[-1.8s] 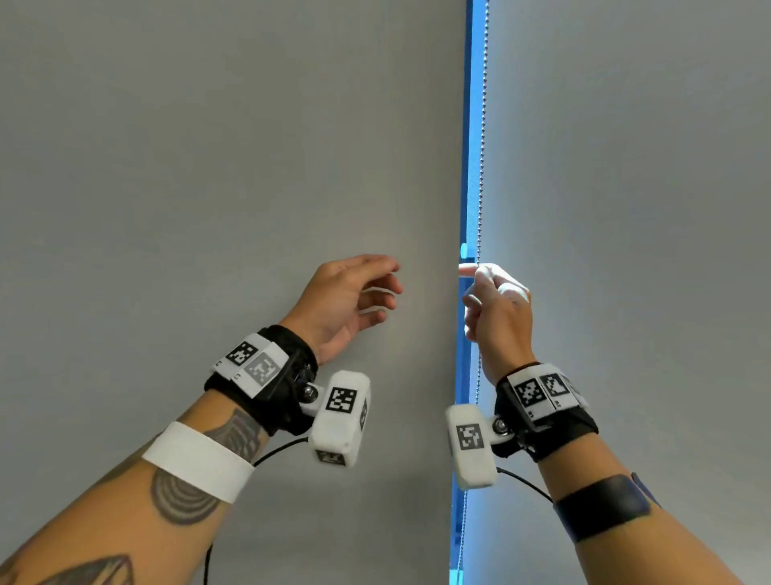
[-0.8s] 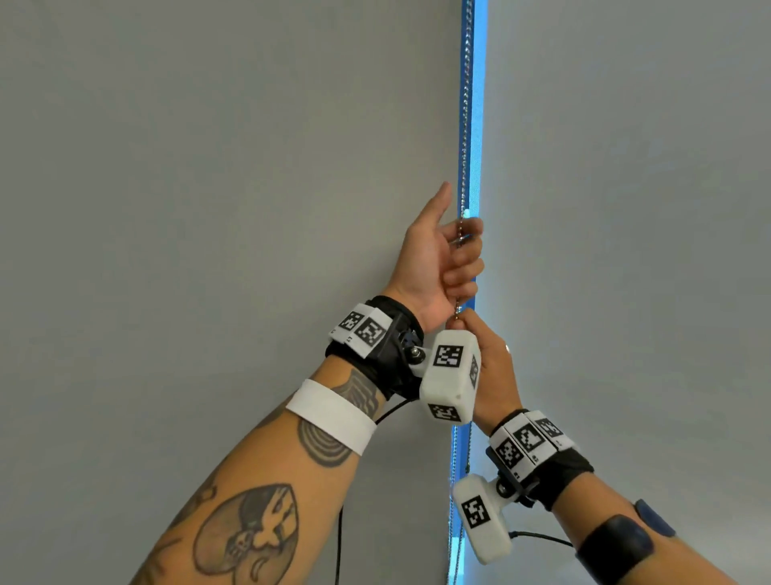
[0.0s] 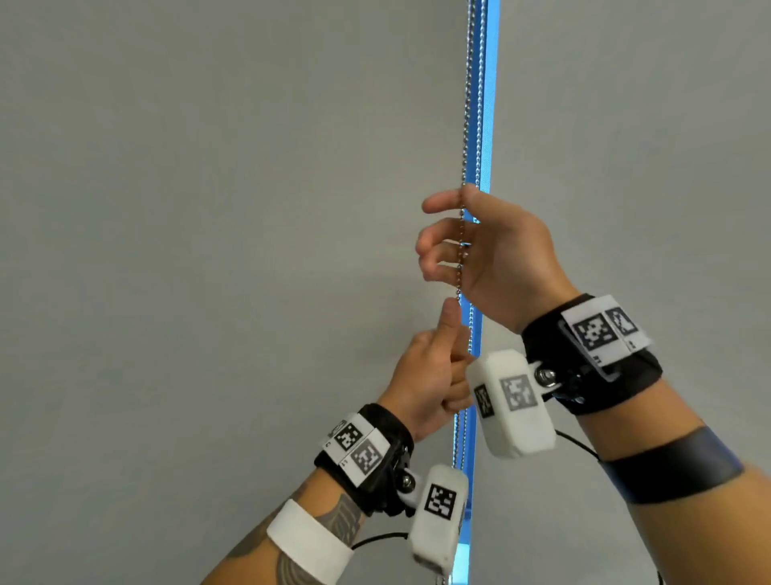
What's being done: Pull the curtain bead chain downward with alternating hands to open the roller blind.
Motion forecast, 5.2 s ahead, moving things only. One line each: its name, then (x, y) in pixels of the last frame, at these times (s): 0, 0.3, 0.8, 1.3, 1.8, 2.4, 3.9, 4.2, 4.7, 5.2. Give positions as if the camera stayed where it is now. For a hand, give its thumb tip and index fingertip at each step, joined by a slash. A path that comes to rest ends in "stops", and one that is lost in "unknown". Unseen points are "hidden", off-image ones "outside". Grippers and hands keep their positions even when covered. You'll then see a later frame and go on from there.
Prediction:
metal bead chain loop: (459, 293) (453, 302) (441, 288) (444, 262) (466, 285) (450, 278) (450, 301) (464, 288) (435, 303) (434, 291)
gray roller blind: (231, 277) (232, 289) (231, 277) (229, 269) (217, 264) (223, 278) (225, 259) (219, 249) (219, 231) (221, 218)
left hand: (456, 297)/(442, 353) (435, 284)/(460, 332) (436, 188)/(467, 225) (439, 217)/(444, 277) (465, 304)/(456, 359) (399, 231)/(449, 266) (441, 296)/(456, 353) (392, 244)/(435, 275) (434, 189)/(429, 246) (430, 254)/(462, 300)
right hand: (460, 193)/(431, 216) (469, 177)/(484, 232) (439, 289)/(457, 339) (495, 256)/(465, 267) (463, 183)/(459, 232) (453, 252)/(463, 310) (453, 181)/(470, 239) (464, 223)/(474, 280) (419, 305)/(449, 345) (455, 265)/(441, 252)

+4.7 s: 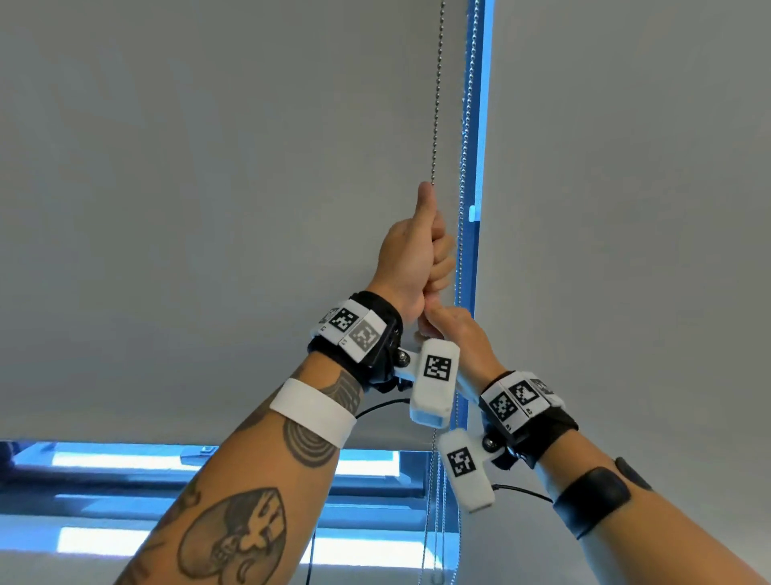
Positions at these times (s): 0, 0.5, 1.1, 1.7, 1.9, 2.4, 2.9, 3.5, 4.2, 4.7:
metal bead chain loop: (429, 293) (428, 282) (434, 296) (425, 282) (414, 295) (422, 289) (435, 299) (429, 280) (418, 261) (426, 280)
gray roller blind: (229, 223) (230, 212) (222, 201) (227, 176) (222, 173) (237, 169) (234, 147) (245, 111) (234, 77) (235, 68)
left hand: (429, 187)/(424, 240) (425, 248)/(454, 291) (435, 295)/(434, 333) (415, 205)/(450, 241) (416, 183)/(407, 238) (423, 249)/(420, 308) (437, 290)/(433, 345) (411, 220)/(442, 253) (421, 241)/(452, 285) (427, 286)/(422, 330)
right hand: (414, 296)/(441, 333) (448, 258)/(435, 246) (438, 175)/(447, 240) (423, 280)/(444, 331) (401, 307)/(428, 337) (452, 254)/(424, 231) (440, 185)/(456, 239) (428, 279)/(448, 329) (456, 257)/(439, 249) (436, 169)/(428, 207)

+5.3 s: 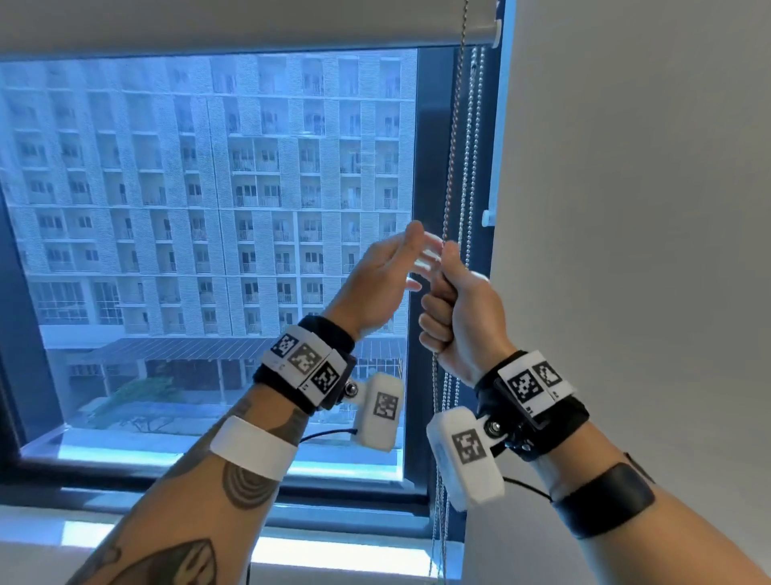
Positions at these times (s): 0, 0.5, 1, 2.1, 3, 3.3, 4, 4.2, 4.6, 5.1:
metal bead chain loop: (443, 271) (430, 303) (429, 267) (449, 276) (430, 269) (437, 294) (438, 288) (424, 279) (406, 302) (407, 277)
gray roller blind: (248, 27) (240, 5) hidden hidden hidden hidden hidden hidden hidden hidden
left hand: (413, 222)/(443, 257) (434, 180)/(428, 233) (427, 265)/(470, 293) (404, 245)/(442, 269) (432, 238)/(441, 299) (439, 302)/(427, 349) (391, 249)/(430, 283) (391, 211)/(433, 252) (407, 181)/(408, 238) (403, 254)/(405, 305)
right hand: (446, 242)/(464, 298) (420, 340)/(425, 326) (458, 267)/(444, 235) (451, 265)/(467, 316) (469, 268)/(453, 266) (462, 224)/(449, 216) (448, 231)/(449, 290) (427, 273)/(431, 332) (397, 311)/(421, 355) (443, 255)/(429, 261)

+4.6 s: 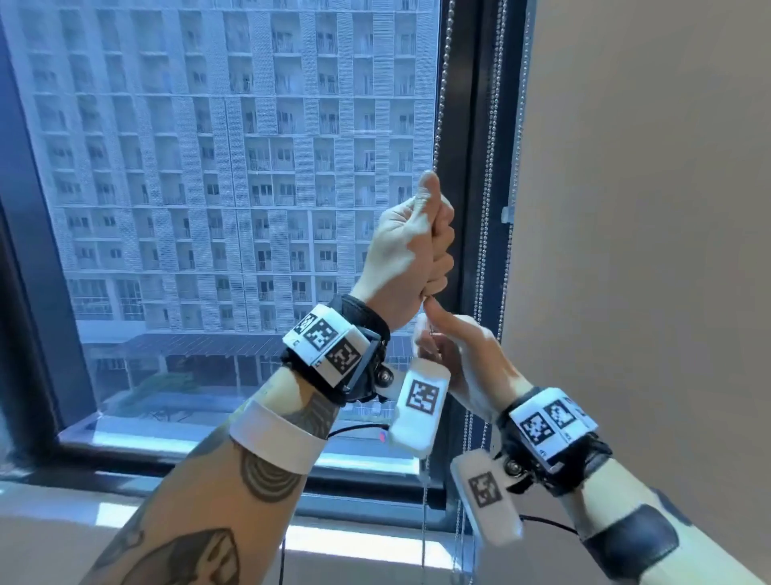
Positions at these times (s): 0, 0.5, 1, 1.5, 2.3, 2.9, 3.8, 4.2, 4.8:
metal bead chain loop: (428, 296) (429, 271) (435, 267) (429, 265) (462, 267) (454, 278) (456, 279) (465, 267) (455, 259)
left hand: (430, 177)/(431, 233) (425, 249)/(428, 298) (437, 268)/(432, 314) (388, 231)/(426, 263) (423, 189)/(461, 226) (443, 158)/(450, 211) (447, 283)/(453, 328) (402, 207)/(451, 244) (453, 136)/(453, 185)
right hand: (419, 304)/(442, 347) (464, 250)/(450, 256) (448, 154)/(431, 195) (452, 174)/(444, 236) (459, 275)/(462, 335) (500, 246)/(472, 255) (469, 166)/(455, 214) (480, 193)/(479, 246) (476, 245)/(451, 280)

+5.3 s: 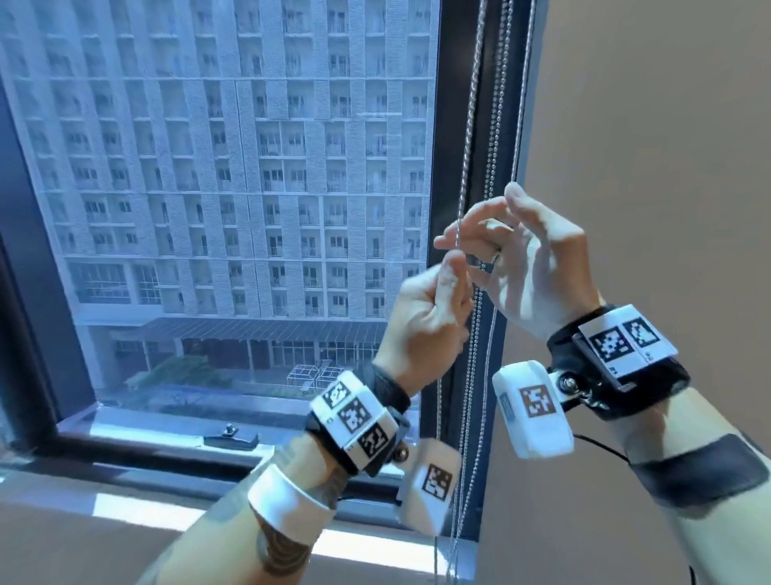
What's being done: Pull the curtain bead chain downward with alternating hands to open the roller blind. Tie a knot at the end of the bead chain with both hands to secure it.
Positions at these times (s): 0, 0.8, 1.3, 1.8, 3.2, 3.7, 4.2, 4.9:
metal bead chain loop: (455, 271) (463, 263) (448, 272) (421, 293) (370, 302) (372, 302) (354, 321) (436, 312)
left hand: (453, 253)/(454, 302) (417, 236)/(455, 263) (448, 128)/(472, 171) (413, 154)/(425, 207) (365, 185)/(379, 227) (367, 191)/(388, 229) (354, 213)/(377, 245) (435, 276)/(435, 281)
right hand: (506, 192)/(474, 224) (471, 219)/(477, 279) (456, 269)/(441, 318) (506, 284)/(498, 308) (476, 294)/(483, 289) (464, 299)/(472, 296) (485, 287)/(484, 279) (453, 288)/(425, 283)

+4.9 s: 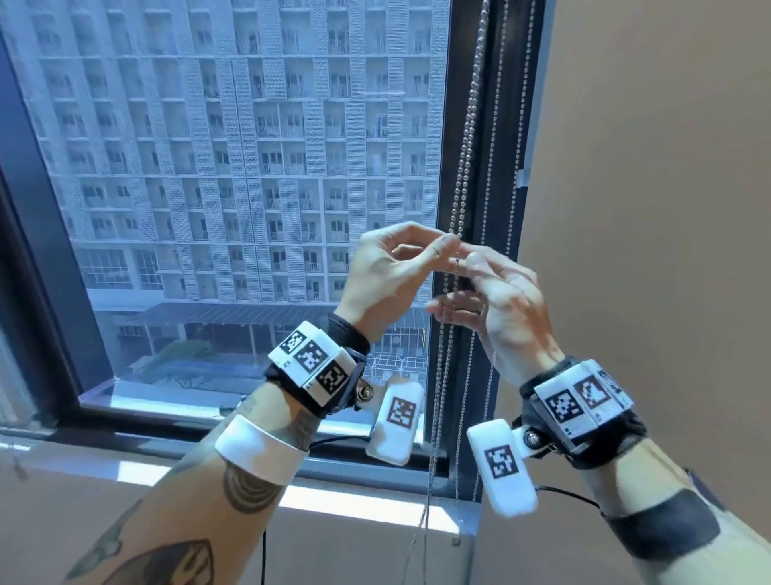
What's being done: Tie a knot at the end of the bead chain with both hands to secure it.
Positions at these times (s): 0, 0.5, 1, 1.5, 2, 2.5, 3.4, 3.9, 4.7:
metal bead chain loop: (449, 277) (449, 326) (448, 299) (446, 302) (472, 287) (471, 268) (470, 287) (469, 282) (491, 291)
left hand: (449, 243)/(449, 248) (455, 333)/(465, 338) (437, 311)/(438, 332) (430, 333)/(470, 288) (464, 281)/(439, 323) (478, 254)/(445, 301) (469, 267)/(463, 285) (454, 269)/(450, 283) (481, 271)/(477, 273)
right hand: (466, 254)/(438, 250) (441, 346)/(440, 376) (466, 300)/(467, 312) (451, 335)/(446, 349) (469, 332)/(460, 291) (463, 285)/(456, 280) (477, 285)/(480, 288) (487, 278)/(500, 267) (516, 292)/(500, 273)

